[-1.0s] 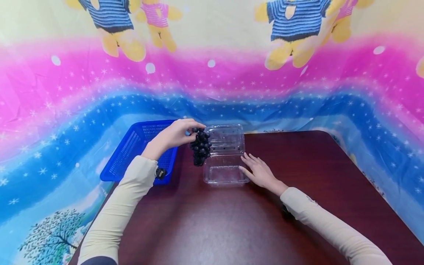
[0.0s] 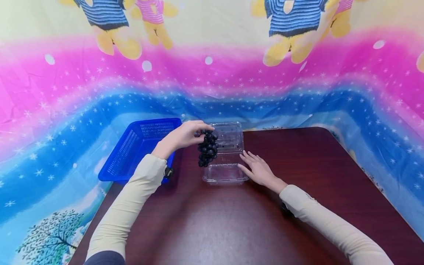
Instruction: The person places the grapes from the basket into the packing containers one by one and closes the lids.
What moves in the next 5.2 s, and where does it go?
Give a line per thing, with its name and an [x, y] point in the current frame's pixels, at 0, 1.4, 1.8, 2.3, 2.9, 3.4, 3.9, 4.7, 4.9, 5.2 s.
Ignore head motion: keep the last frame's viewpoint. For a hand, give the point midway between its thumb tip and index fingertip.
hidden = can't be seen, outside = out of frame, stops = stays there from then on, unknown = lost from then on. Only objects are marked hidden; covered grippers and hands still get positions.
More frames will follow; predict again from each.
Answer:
bunch of black grapes: [208, 148] [214, 159] [215, 161] [216, 164] [221, 169] [223, 170] stops
left hand: [211, 133] [217, 145] [219, 149] [222, 152] [230, 158] [233, 160] [233, 159] [230, 154] [228, 153] [225, 154]

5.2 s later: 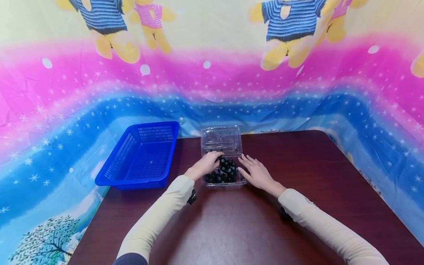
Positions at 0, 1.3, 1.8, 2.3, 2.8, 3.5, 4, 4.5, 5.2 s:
left hand: [224, 157] [219, 166] [216, 166] [217, 166] [216, 169] [215, 168] [214, 161] [211, 158] [206, 156]

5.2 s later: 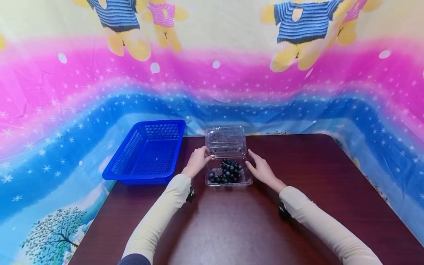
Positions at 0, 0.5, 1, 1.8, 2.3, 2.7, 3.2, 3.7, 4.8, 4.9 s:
left hand: [212, 155] [211, 152] [211, 152] [210, 149] [209, 148] [209, 147] [208, 144] [209, 142] [206, 138] [205, 138]
right hand: [250, 156] [251, 155] [251, 153] [251, 150] [250, 150] [250, 148] [251, 146] [251, 144] [253, 139] [253, 138]

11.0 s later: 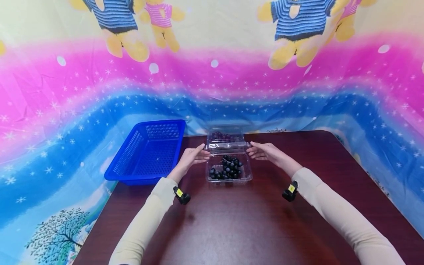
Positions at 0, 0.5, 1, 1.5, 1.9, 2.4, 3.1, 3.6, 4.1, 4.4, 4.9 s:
left hand: [208, 149] [208, 151] [208, 152] [208, 154] [209, 156] [208, 159] [209, 161] [209, 162] [209, 163] stops
right hand: [252, 147] [252, 149] [252, 151] [252, 154] [253, 156] [253, 158] [253, 160] [254, 161] [254, 162] stops

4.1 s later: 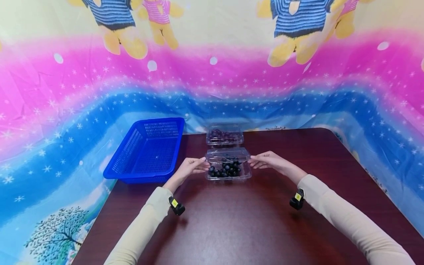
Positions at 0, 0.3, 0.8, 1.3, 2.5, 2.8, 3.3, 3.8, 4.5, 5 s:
left hand: [209, 161] [209, 163] [209, 165] [209, 166] [207, 165] [207, 168] [208, 171] [209, 173] [209, 176] [211, 177]
right hand: [253, 160] [253, 161] [254, 163] [254, 165] [255, 161] [255, 164] [255, 166] [254, 168] stops

